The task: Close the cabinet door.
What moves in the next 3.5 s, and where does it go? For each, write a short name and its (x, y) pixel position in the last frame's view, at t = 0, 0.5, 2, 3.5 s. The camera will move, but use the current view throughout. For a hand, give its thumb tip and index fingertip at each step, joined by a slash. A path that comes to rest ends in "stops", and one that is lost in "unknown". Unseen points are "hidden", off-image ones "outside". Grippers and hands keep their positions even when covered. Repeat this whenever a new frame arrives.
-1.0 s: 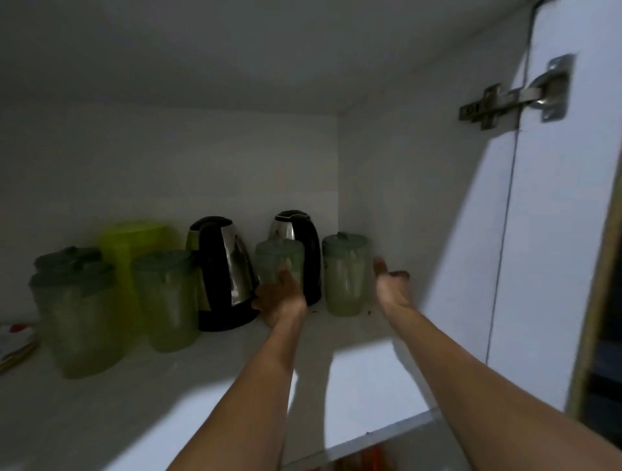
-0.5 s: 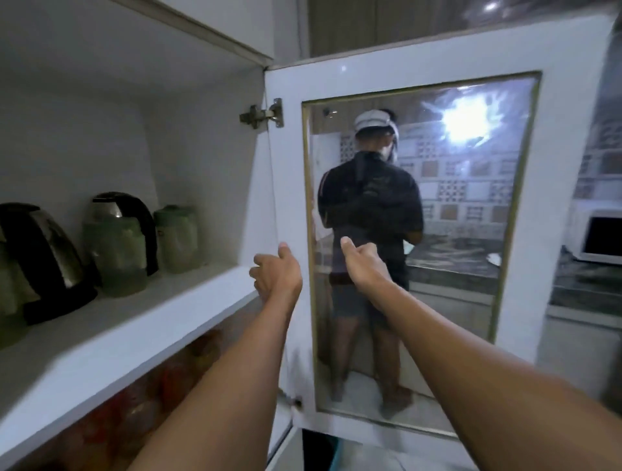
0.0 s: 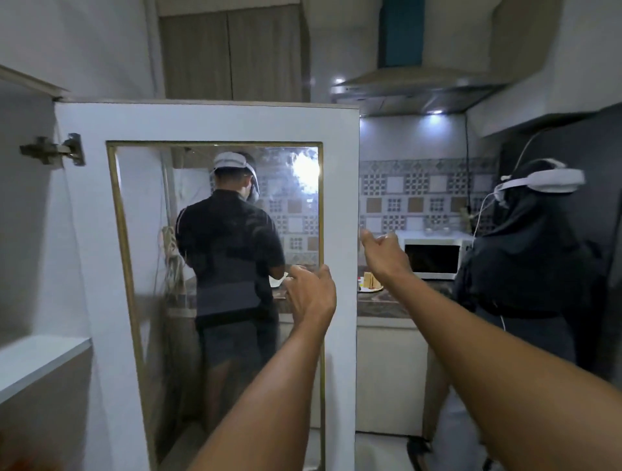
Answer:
wooden cabinet door with glass panel: (222, 296) (241, 287) outside outside
left hand: (320, 265)/(303, 270) (353, 260)/(329, 260) unknown
right hand: (364, 228)/(373, 243) (349, 213)/(346, 222) unknown

